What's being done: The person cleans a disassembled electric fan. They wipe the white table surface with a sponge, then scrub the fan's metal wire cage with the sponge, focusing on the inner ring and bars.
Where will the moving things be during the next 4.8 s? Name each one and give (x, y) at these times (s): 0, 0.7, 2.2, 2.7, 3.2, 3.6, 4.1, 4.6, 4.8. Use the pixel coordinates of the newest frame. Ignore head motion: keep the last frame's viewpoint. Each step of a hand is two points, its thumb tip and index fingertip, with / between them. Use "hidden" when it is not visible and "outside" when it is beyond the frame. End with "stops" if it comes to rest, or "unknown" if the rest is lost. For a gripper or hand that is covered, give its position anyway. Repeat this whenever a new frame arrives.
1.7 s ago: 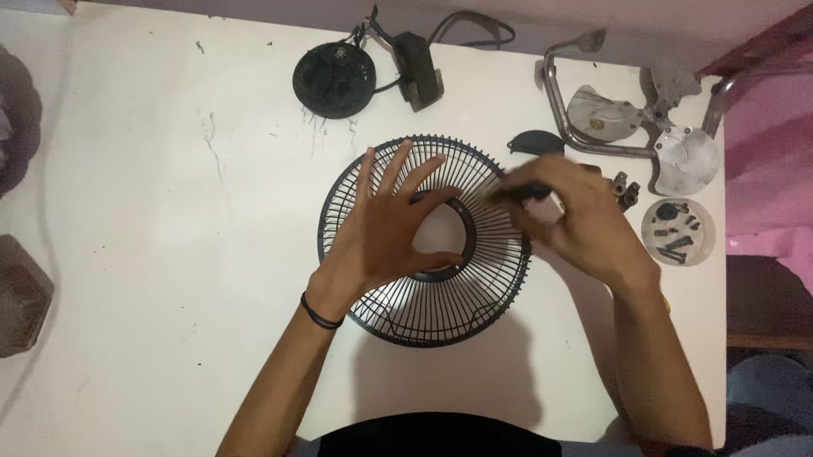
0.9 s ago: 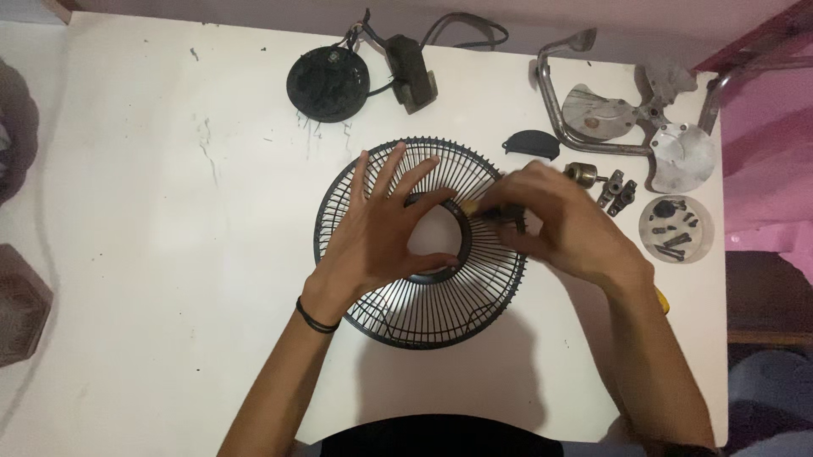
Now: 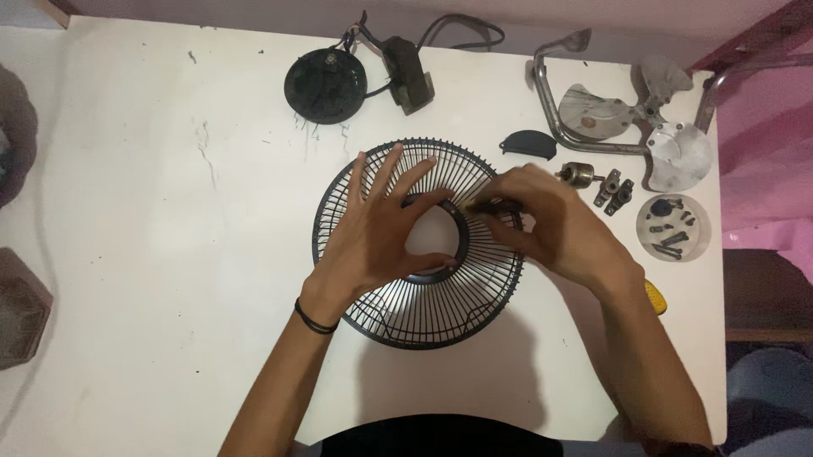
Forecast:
black brush with yellow bristles: (489, 207) (486, 237) (493, 205) (490, 217) (495, 219) (503, 201) (495, 208) (468, 192) (435, 189)
left hand: (451, 273)/(448, 200) (451, 272)/(446, 202) (451, 273)/(448, 202) (451, 273)/(446, 203) (451, 273)/(449, 200) (452, 273)/(450, 202) (452, 274)/(448, 201) (393, 173)/(409, 147) (377, 156)/(395, 143)
right hand: (483, 228)/(477, 200) (477, 255)/(472, 223) (486, 228)/(476, 197) (484, 242)/(472, 213) (493, 244)/(484, 215) (499, 218)/(494, 194) (487, 228)/(476, 199) (458, 209)/(451, 185) (429, 207)/(420, 181)

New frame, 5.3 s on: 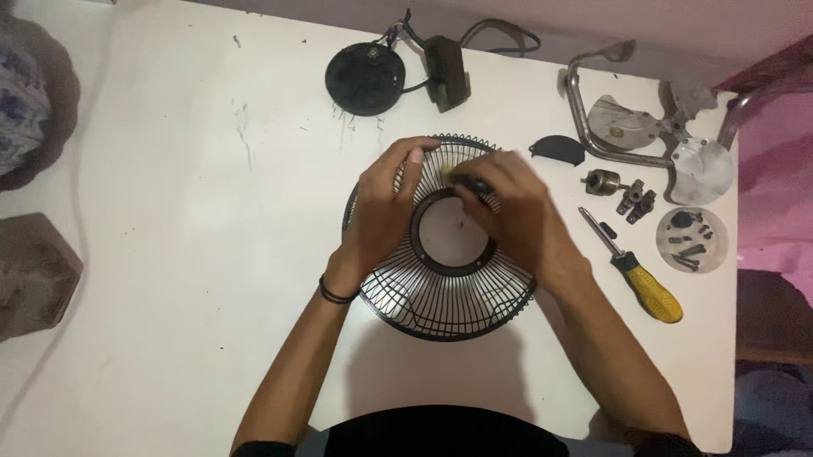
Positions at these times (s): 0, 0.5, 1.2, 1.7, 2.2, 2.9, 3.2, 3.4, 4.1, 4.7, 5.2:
black brush with yellow bristles: (470, 182) (472, 169) (468, 193) (502, 193) (491, 181) (511, 177) (456, 193) (442, 208) (446, 195) (452, 252) (443, 241)
left hand: (416, 153)/(432, 144) (415, 152)/(431, 149) (421, 162)/(434, 149) (421, 164)/(434, 151) (421, 161)/(435, 151) (422, 164)/(437, 152) (415, 147)/(434, 151) (403, 141)/(429, 145) (400, 179)/(406, 151) (403, 195)/(404, 149) (405, 196)/(404, 149)
right hand: (456, 193)/(450, 170) (463, 180)/(468, 155) (468, 210)/(461, 185) (490, 205)/(490, 188) (474, 192)/(478, 175) (494, 188)/(503, 171) (451, 213)/(442, 187) (446, 227)/(430, 203) (448, 220)/(434, 190) (453, 276)/(437, 251) (449, 271)/(436, 242)

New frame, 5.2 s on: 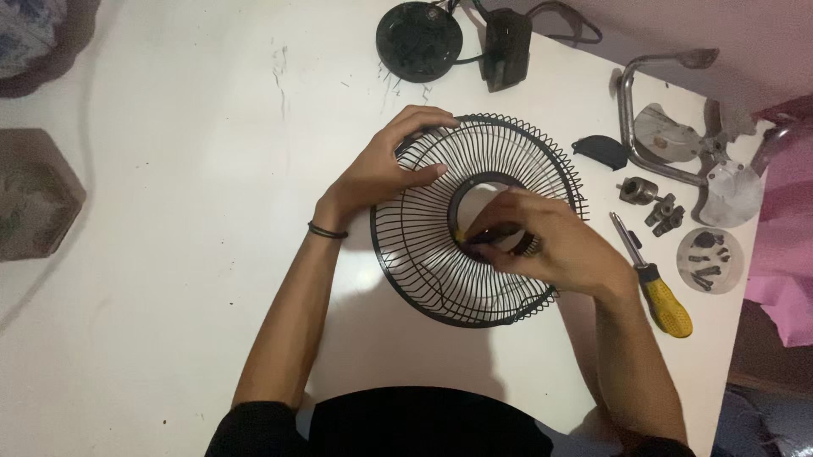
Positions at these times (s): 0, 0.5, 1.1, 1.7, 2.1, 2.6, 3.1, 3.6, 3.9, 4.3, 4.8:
black brush with yellow bristles: (484, 234) (479, 235) (478, 230) (481, 212) (482, 217) (479, 212) (484, 220) (483, 218) (480, 226) (484, 206) (487, 198)
right hand: (486, 265)/(475, 233) (479, 264)/(467, 234) (474, 258)/(467, 228) (479, 231)/(466, 204) (476, 228)/(476, 205) (475, 232)/(470, 200) (493, 226)/(484, 218) (493, 229)/(486, 220) (491, 227)/(485, 221) (489, 209)/(486, 201) (491, 203)/(489, 195)

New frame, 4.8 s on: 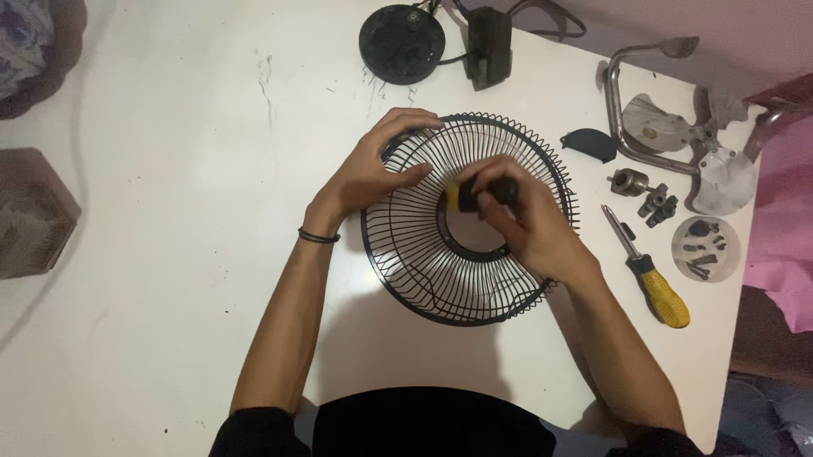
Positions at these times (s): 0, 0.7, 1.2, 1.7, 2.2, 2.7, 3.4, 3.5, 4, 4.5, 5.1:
black brush with yellow bristles: (474, 194) (469, 223) (468, 211) (472, 231) (470, 259) (468, 255) (484, 249) (532, 231) (538, 260) (515, 269) (539, 250)
left hand: (437, 181)/(438, 131) (436, 180)/(440, 132) (437, 179)/(439, 132) (439, 182)/(441, 132) (438, 177)/(440, 130) (436, 180)/(438, 132) (435, 179)/(438, 133) (434, 180)/(440, 134) (440, 184)/(450, 142) (474, 295)/(475, 251) (471, 290)/(471, 257)
right hand: (479, 199)/(475, 190) (475, 224)/(470, 215) (478, 215)/(474, 207) (477, 229)/(467, 219) (469, 254)/(456, 249) (472, 253)/(461, 246) (496, 243)/(485, 236) (536, 223)/(528, 215) (521, 270)/(522, 247) (518, 294)/(507, 259) (542, 267)/(545, 240)

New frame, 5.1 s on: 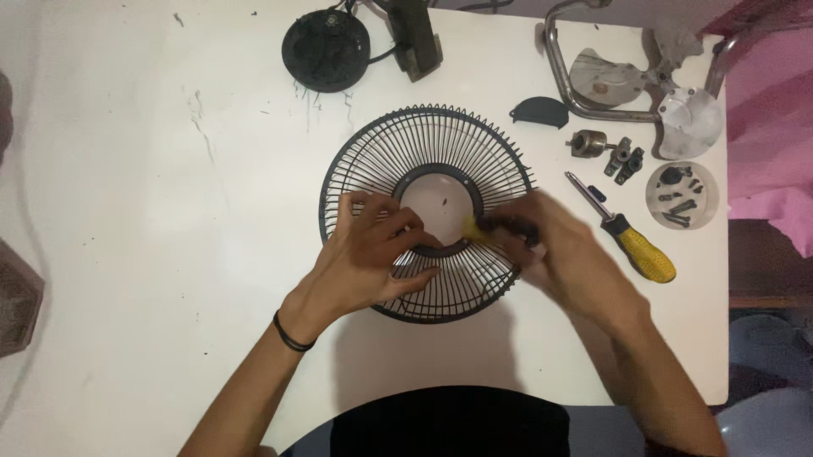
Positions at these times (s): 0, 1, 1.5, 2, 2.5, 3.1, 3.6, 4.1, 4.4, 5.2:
black brush with yellow bristles: (494, 227) (484, 236) (478, 238) (471, 248) (504, 206) (441, 156) (460, 161) (445, 168) (440, 168) (455, 182)
left hand: (435, 281)/(429, 248) (434, 280)/(428, 247) (432, 282)/(429, 249) (430, 279)/(427, 248) (435, 280)/(428, 249) (432, 282)/(428, 241) (431, 273)/(424, 241) (429, 274)/(416, 251) (447, 276)/(457, 248) (486, 251)/(508, 234)
right hand: (499, 245)/(500, 216) (488, 250)/(486, 228) (478, 247)/(480, 224) (477, 258)/(477, 236) (502, 213)/(505, 195) (436, 173)/(429, 153) (454, 181)/(447, 153) (456, 189)/(437, 160) (447, 185)/(434, 158) (445, 199)/(441, 180)

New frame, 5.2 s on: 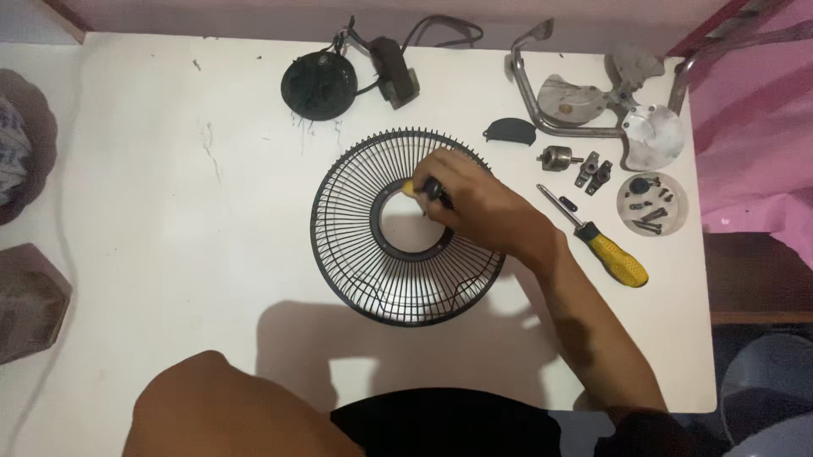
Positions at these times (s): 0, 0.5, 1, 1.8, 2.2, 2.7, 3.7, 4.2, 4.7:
black brush with yellow bristles: (428, 189) (438, 165) (451, 177) (456, 190) (491, 186) (470, 219) (479, 221) (476, 223) (458, 242)
left hand: (459, 251)/(479, 235) (400, 183)/(412, 166) (389, 200)/(395, 177) (393, 202)/(401, 179) (390, 204)/(397, 184) (425, 254)/(425, 244) (414, 252)/(419, 251) stops
right hand: (419, 204)/(416, 188) (434, 172)/(439, 168) (441, 187)/(447, 177) (446, 207)/(443, 186) (489, 196)/(482, 178) (456, 230)/(465, 211) (462, 245)/(468, 219) (465, 237)/(470, 217) (453, 262)/(449, 237)

